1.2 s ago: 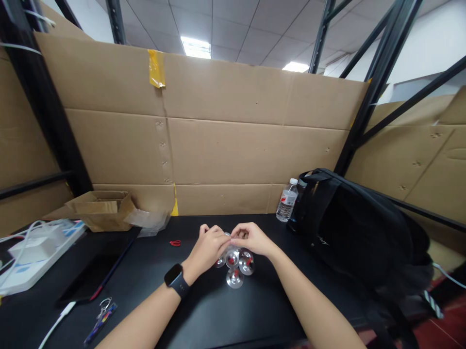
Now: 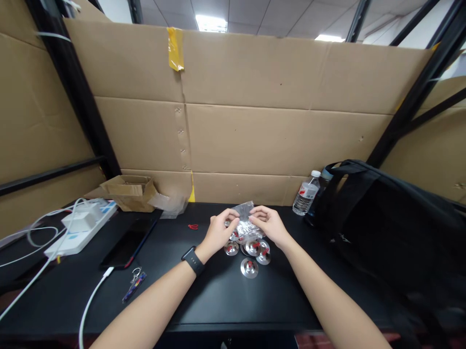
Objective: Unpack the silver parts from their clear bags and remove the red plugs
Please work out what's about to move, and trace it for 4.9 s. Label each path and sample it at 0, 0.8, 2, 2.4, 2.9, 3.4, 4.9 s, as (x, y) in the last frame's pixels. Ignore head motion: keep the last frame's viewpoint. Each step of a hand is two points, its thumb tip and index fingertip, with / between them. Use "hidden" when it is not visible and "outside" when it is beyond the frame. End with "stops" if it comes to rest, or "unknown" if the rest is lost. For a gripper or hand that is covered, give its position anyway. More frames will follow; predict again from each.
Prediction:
clear plastic bag: (245, 218) (242, 212) (172, 202) stops
silver metal disc: (228, 223) (228, 223) (228, 223) (228, 223) (227, 222) (242, 222) (265, 216)
small red plug: (229, 219) (229, 219) (229, 219) (229, 219) (235, 218) (242, 217) (194, 225)
left hand: (238, 219)/(239, 217) (230, 214)/(228, 208) (175, 202)/(175, 196) (205, 212)/(210, 206) (219, 224)/(232, 222) (225, 227)/(243, 219) (193, 221)/(195, 221)
right hand: (249, 218)/(251, 214) (252, 219)/(249, 211) (257, 215)/(257, 205) (254, 222)/(251, 213) (252, 225)/(249, 217) (242, 231)/(242, 213) (263, 224)/(262, 214)

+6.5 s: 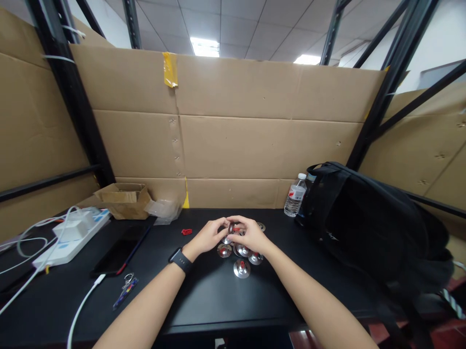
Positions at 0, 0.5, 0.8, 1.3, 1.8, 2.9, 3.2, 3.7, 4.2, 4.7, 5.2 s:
silver metal disc: (234, 229) (259, 211) (261, 224) (259, 226) hidden hidden hidden hidden hidden hidden hidden
silver metal disc: (227, 236) (227, 236) (227, 236) (226, 236) (237, 229) (232, 227) (236, 224) (262, 220) (260, 225) hidden hidden
silver metal disc: hidden hidden hidden hidden hidden hidden hidden (225, 234) (225, 234) (223, 235) (233, 227)
small red plug: (231, 226) (198, 224) (194, 230) (193, 230) hidden hidden hidden hidden hidden hidden hidden
small red plug: hidden hidden hidden hidden (232, 227) (230, 225) (228, 224) (193, 222) hidden hidden hidden
left hand: (230, 228)/(232, 231) (195, 222)/(195, 224) (192, 228)/(192, 229) (229, 236)/(230, 237) (230, 227)/(231, 227) (230, 229)/(230, 231) (223, 228)/(222, 229) (188, 225)/(188, 227) (211, 230)/(216, 228) (221, 235)/(223, 237) (228, 229)/(223, 228)
right hand: (229, 238)/(227, 219) (254, 217)/(254, 206) (261, 230)/(258, 220) (259, 227)/(257, 223) (231, 241)/(229, 221) (231, 233)/(228, 222) (237, 227)/(235, 215) (261, 228)/(258, 216) (261, 233)/(257, 221) (257, 222)/(253, 217) (230, 238)/(228, 221)

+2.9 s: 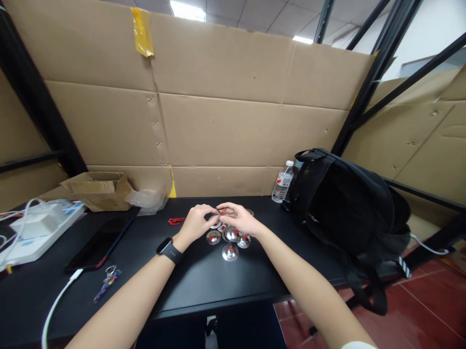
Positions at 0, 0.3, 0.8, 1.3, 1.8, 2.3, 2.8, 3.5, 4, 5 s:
silver metal disc: (221, 214) (225, 211) (250, 206) (249, 211) hidden hidden hidden hidden hidden hidden
silver metal disc: hidden hidden (214, 221) (214, 221) (212, 222) (222, 214) (227, 211) (248, 208) (248, 212) hidden
silver metal disc: hidden hidden hidden hidden hidden hidden hidden (223, 226) (221, 223) (224, 216)
small red plug: (218, 212) (216, 211) (180, 211) hidden hidden hidden hidden hidden hidden hidden
small red plug: hidden hidden (214, 220) (214, 220) (215, 217) (217, 213) (215, 211) (176, 213) hidden hidden
left hand: (219, 216)/(219, 218) (212, 215)/(211, 216) (175, 214)/(175, 216) (199, 218)/(204, 216) (209, 222)/(212, 224) (217, 216)/(212, 216) (210, 211)/(207, 209) (178, 214)/(177, 211) (218, 227)/(228, 229) (218, 217)/(212, 213)
right hand: (220, 219)/(217, 209) (225, 214)/(224, 203) (249, 214)/(247, 203) (249, 219)/(246, 207) (245, 209)/(242, 204) (219, 224)/(216, 208) (224, 218)/(221, 205) (244, 217)/(243, 207) (246, 215)/(243, 210) (218, 227)/(217, 213)

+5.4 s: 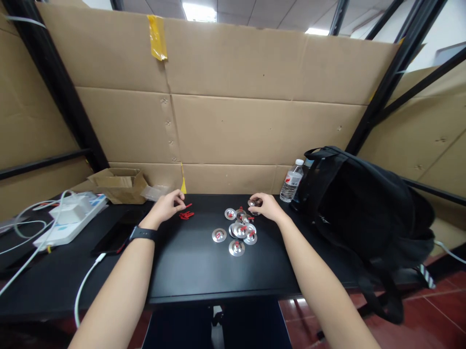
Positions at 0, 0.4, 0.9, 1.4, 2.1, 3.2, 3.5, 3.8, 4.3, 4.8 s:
silver metal disc: (254, 203) (255, 210) (255, 210) (257, 212) hidden hidden hidden hidden hidden hidden
silver metal disc: (230, 214) (230, 214) (230, 214) (229, 214) (241, 211) (260, 213) hidden hidden hidden hidden
silver metal disc: hidden hidden hidden hidden hidden (246, 220) (246, 220) (246, 217) (249, 219) (235, 211)
small red plug: (230, 213) (230, 213) (230, 213) (229, 214) (227, 214) (191, 212) (191, 212) hidden hidden hidden
small red plug: hidden hidden hidden hidden hidden (250, 217) (250, 217) (247, 214) (239, 213) (230, 210)
left hand: (188, 206)/(184, 200) (188, 212)/(186, 210) (201, 206)/(203, 206) (223, 217)/(233, 217) (223, 211)/(226, 214) (189, 213)/(189, 211) (190, 214)/(191, 212) (194, 209)/(195, 209) (206, 211)/(208, 213) (227, 214)/(230, 211)
right hand: (249, 210)/(250, 201) (252, 216)/(252, 209) (255, 211)/(252, 209) (257, 214)/(254, 213) (234, 219)/(232, 205) (259, 223)/(256, 212) (254, 219)/(251, 210) (248, 220)/(243, 218) (254, 221)/(252, 221) (233, 211)/(235, 210)

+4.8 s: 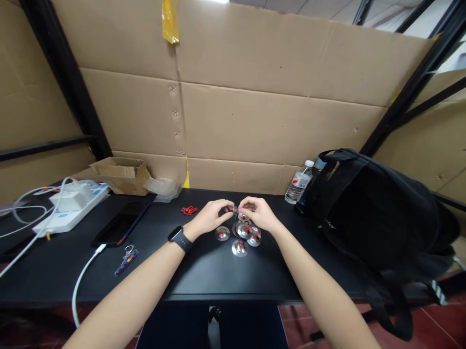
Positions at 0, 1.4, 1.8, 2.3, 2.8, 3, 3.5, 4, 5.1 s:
silver metal disc: (240, 210) (264, 215) (264, 215) (264, 216) (264, 217) (264, 217) hidden hidden hidden
silver metal disc: hidden (244, 214) (243, 212) (238, 219) (259, 202) (266, 207) (263, 214) hidden hidden
small red plug: (235, 209) (195, 207) hidden hidden hidden hidden hidden hidden hidden
small red plug: hidden (245, 208) (245, 209) (235, 219) (200, 204) (195, 208) hidden hidden hidden
small red plug: hidden hidden hidden hidden (245, 208) (245, 208) (245, 208) (245, 208) (233, 210)
left hand: (232, 213)/(235, 210) (197, 206)/(196, 205) (221, 212)/(225, 214) (232, 221)/(233, 222) (200, 205)/(199, 205) (192, 209)/(191, 207) (195, 216)/(198, 205) (198, 214)/(201, 206) (230, 213)/(232, 214)
right hand: (239, 210)/(240, 210) (262, 222)/(259, 213) (246, 215)/(243, 216) (236, 218)/(233, 220) (263, 202)/(262, 199) (268, 206)/(267, 203) (268, 215)/(266, 212) (254, 212)/(247, 206) (231, 222)/(229, 206)

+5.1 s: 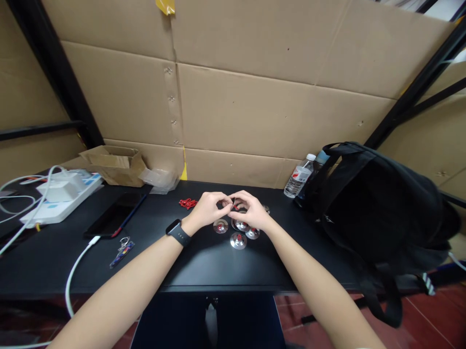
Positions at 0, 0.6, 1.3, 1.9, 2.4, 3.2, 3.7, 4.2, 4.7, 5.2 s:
silver metal disc: (237, 205) (260, 194) (262, 209) (263, 208) (264, 210) (268, 213) (268, 213) hidden hidden hidden
silver metal disc: (221, 226) (221, 226) (221, 226) (221, 220) (219, 218) (222, 212) (232, 212) (236, 199) (234, 201) (244, 196)
small red plug: (232, 203) (204, 190) hidden hidden hidden hidden hidden hidden hidden hidden
small red plug: (221, 225) (221, 225) (221, 225) (221, 217) (220, 216) (223, 209) (233, 209) (237, 199) (231, 200) (219, 196)
left hand: (229, 206)/(232, 207) (199, 191)/(199, 193) (207, 216)/(214, 212) (224, 218)/(226, 219) (222, 214)/(224, 215) (223, 209)/(226, 210) (232, 210)/(235, 211) (229, 199)/(228, 193) (234, 204)/(231, 202) (214, 199)/(216, 198)
right hand: (230, 215)/(228, 199) (257, 204)/(252, 186) (265, 216)/(261, 207) (264, 210)/(261, 206) (264, 210)/(261, 206) (258, 206)/(256, 201) (229, 226)/(228, 214) (232, 209)/(231, 196) (231, 212)/(230, 196) (239, 205)/(238, 193)

